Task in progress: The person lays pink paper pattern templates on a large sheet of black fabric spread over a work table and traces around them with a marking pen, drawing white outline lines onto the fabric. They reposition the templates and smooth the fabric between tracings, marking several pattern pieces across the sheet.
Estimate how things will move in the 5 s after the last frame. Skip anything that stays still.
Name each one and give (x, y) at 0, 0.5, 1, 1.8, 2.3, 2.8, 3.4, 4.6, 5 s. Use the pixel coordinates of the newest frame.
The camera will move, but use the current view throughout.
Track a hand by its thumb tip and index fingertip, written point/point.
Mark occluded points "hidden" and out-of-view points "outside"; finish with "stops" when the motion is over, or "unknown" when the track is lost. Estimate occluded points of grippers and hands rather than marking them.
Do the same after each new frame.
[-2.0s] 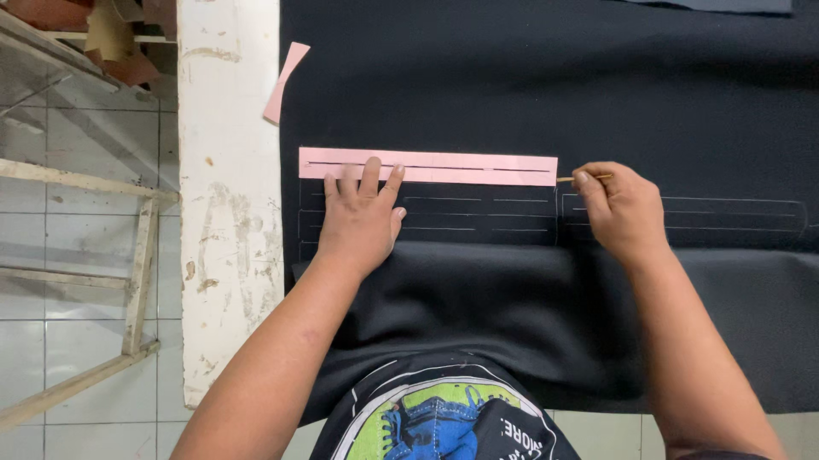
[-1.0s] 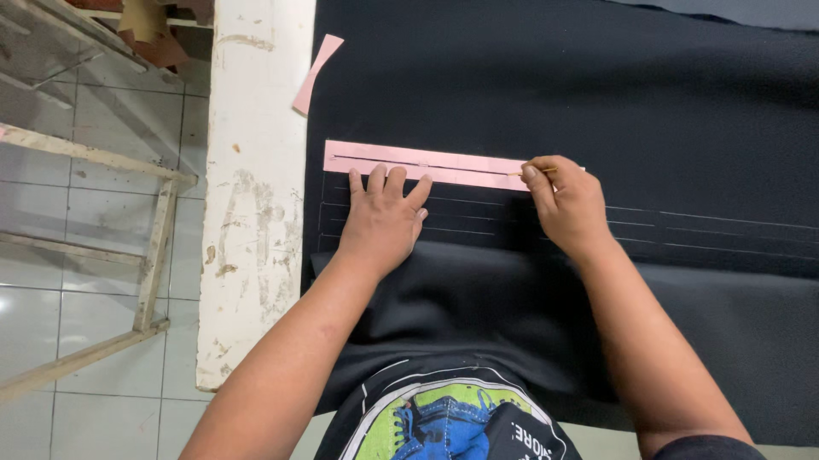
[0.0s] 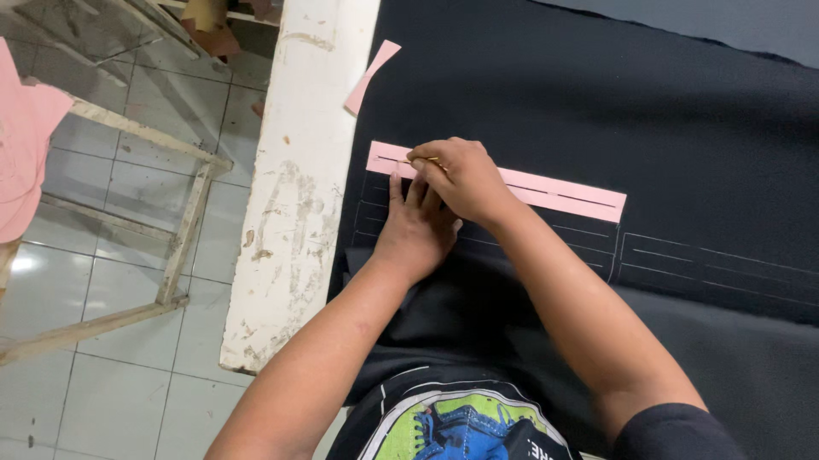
long pink slotted paper template: (496, 183) (496, 183) (496, 183) (510, 159) (506, 160) (505, 161) (503, 159) (495, 159) (495, 159)
thin gold marking pen: (427, 161) (462, 169) (647, 203) (663, 182) (660, 182) (665, 178) (662, 179) (651, 159) (528, 137)
left hand: (456, 225)/(460, 184) (457, 229)/(466, 192) (461, 231)/(468, 192) (470, 218)/(472, 165) (470, 219)/(464, 162) (472, 221)/(465, 162) (470, 219)/(463, 161) (465, 218)/(461, 159) (464, 220)/(469, 167)
right hand: (418, 160)/(412, 154) (459, 175)/(463, 173) (631, 198)/(652, 187) (633, 181)/(629, 180) (631, 180)/(628, 175) (631, 174)/(636, 171) (628, 175)/(634, 172) (619, 166)/(631, 158) (418, 111)/(417, 107)

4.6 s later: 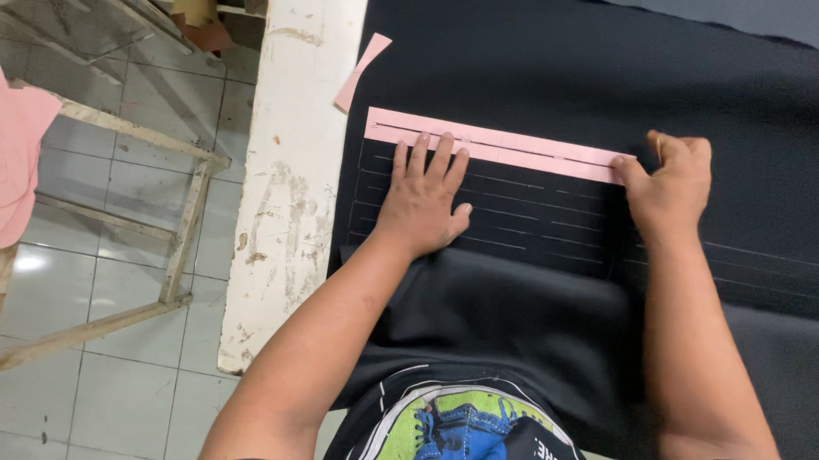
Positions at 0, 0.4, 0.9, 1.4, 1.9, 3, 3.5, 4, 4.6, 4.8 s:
thin gold marking pen: (658, 143) (532, 125) (357, 99) (364, 100) (585, 152) (651, 188) (641, 170) (583, 155) (478, 138) (480, 127)
left hand: (467, 210)/(462, 149) (467, 212)/(470, 157) (466, 214)/(461, 177) (464, 219)/(460, 170) (466, 221)/(475, 161) (472, 215)/(479, 156) (470, 213)/(476, 156) stops
right hand: (625, 152)/(637, 144) (417, 102)/(415, 97) (338, 104)/(347, 106) (351, 90)/(355, 95) (581, 152)/(584, 148) (666, 182)/(665, 183) (642, 163)/(645, 165) (592, 144)/(594, 148) (482, 138)/(485, 135) (479, 123)/(481, 121)

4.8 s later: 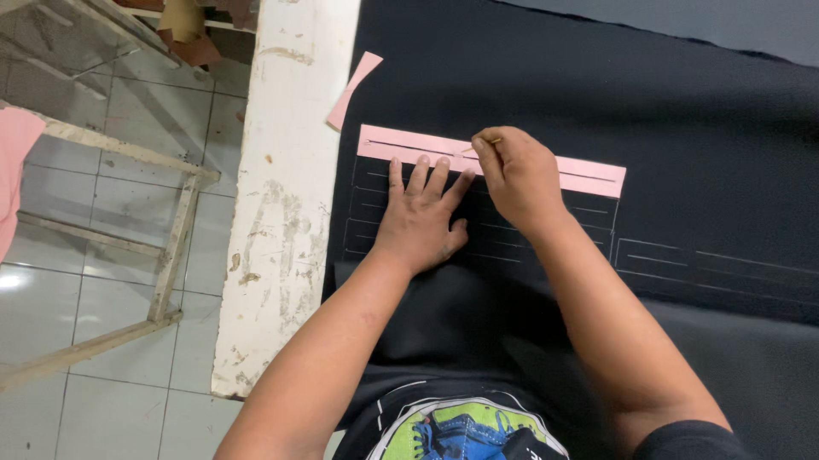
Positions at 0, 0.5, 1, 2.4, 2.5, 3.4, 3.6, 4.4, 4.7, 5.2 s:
long pink slotted paper template: (491, 161) (491, 161) (491, 161) (611, 195) (679, 241) (796, 252) (770, 233) (765, 244) (767, 247) (771, 249)
thin gold marking pen: (477, 147) (416, 146) (386, 141) hidden hidden outside outside outside outside outside
left hand: (465, 227)/(468, 171) (453, 228)/(453, 183) (457, 224)/(459, 168) (462, 223)/(448, 181) (471, 224)/(459, 180) (656, 331)/(651, 286) (756, 329)/(758, 287) (742, 287)/(751, 243) stops
right hand: (476, 143)/(478, 141) (414, 144)/(414, 139) (469, 112)/(456, 102) (719, 289)/(733, 289) (788, 344)/(798, 347) outside outside outside stops

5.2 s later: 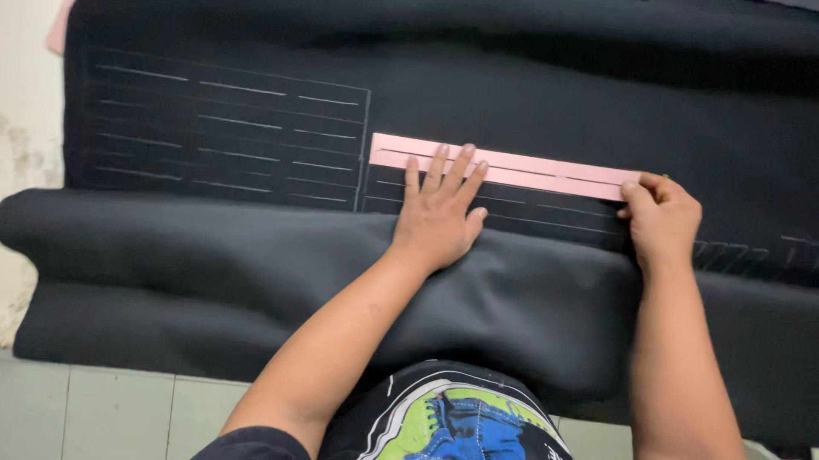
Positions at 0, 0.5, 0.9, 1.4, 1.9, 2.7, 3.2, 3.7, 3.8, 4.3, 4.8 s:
thin gold marking pen: (663, 181) (656, 189) (689, 157) (395, 140) (363, 131) (530, 157) (648, 184) (650, 197) (648, 196) (591, 183) (471, 167)
left hand: (484, 216)/(481, 163) (484, 217)/(488, 170) (482, 218)/(487, 174) (479, 215)/(483, 168) (485, 215)/(481, 170) (482, 223)/(491, 179) (480, 225)/(490, 180) (481, 226)/(492, 183) (481, 227)/(490, 182) (480, 227)/(488, 182) (481, 223)/(482, 183)
right hand: (626, 182)/(627, 173) (623, 182)/(633, 173) (657, 151)/(672, 150) (397, 134)/(397, 130) (359, 128)/(362, 128) (529, 159)/(527, 155) (655, 180)/(652, 178) (651, 192)/(646, 191) (649, 192)/(646, 192) (581, 177)/(582, 177) (477, 172)/(479, 170)

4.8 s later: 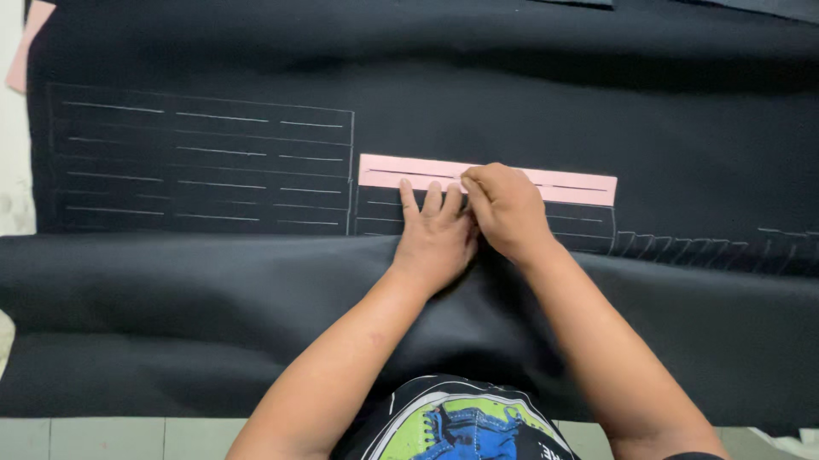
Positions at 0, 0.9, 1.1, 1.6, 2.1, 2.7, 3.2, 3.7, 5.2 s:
long pink slotted paper template: (488, 180) (488, 180) (488, 180) (488, 180) (500, 151) (495, 150) (491, 151) stops
thin gold marking pen: (465, 176) (385, 169) (464, 174) (626, 184) (654, 161) (641, 157) (642, 161) (679, 121) (589, 139)
left hand: (477, 230)/(475, 191) (476, 231)/(478, 186) (476, 234)/(474, 186) (477, 236)/(482, 190) (476, 199)/(477, 151) (474, 200)/(466, 151) (475, 201)/(468, 153) (475, 201)/(476, 155) (475, 201)/(476, 155)
right hand: (471, 181)/(472, 179) (383, 178)/(385, 173) (385, 164)/(382, 160) (604, 187)/(630, 178) (622, 157)/(621, 155) (610, 155)/(611, 147) (614, 152)/(619, 144) (662, 119)/(655, 116) (588, 138)/(586, 137)

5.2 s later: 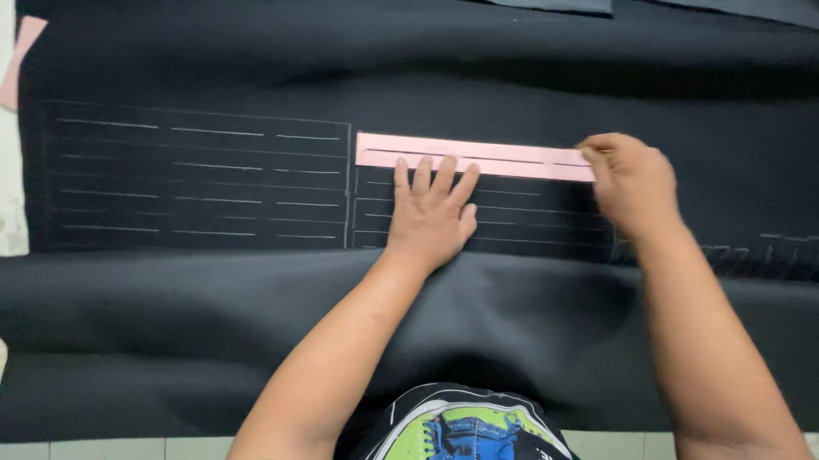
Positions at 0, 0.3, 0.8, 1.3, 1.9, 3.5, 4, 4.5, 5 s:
long pink slotted paper template: (488, 158) (488, 158) (488, 158) (488, 158) (488, 158) (488, 158) (460, 170) (445, 165) (445, 165)
thin gold marking pen: (587, 148) (637, 156) (638, 171) (566, 161) (556, 156) hidden (598, 185) (714, 317) outside
small pink bow-shaped paper template: (19, 61) (19, 61) (19, 61) (19, 61) (19, 61) (19, 61) (107, 94) (182, 122) (592, 339)
left hand: (474, 211)/(473, 165) (473, 211)/(476, 166) (474, 212)/(476, 168) (472, 212)/(474, 167) (473, 212)/(472, 168) (263, 87)/(265, 70) unknown
right hand: (586, 147)/(584, 146) (642, 155)/(639, 153) (646, 168)/(640, 167) (571, 157)/(570, 158) (554, 151)/(554, 152) (571, 169)/(580, 135) (577, 201)/(590, 173) (675, 283)/(700, 267) outside/(806, 426)

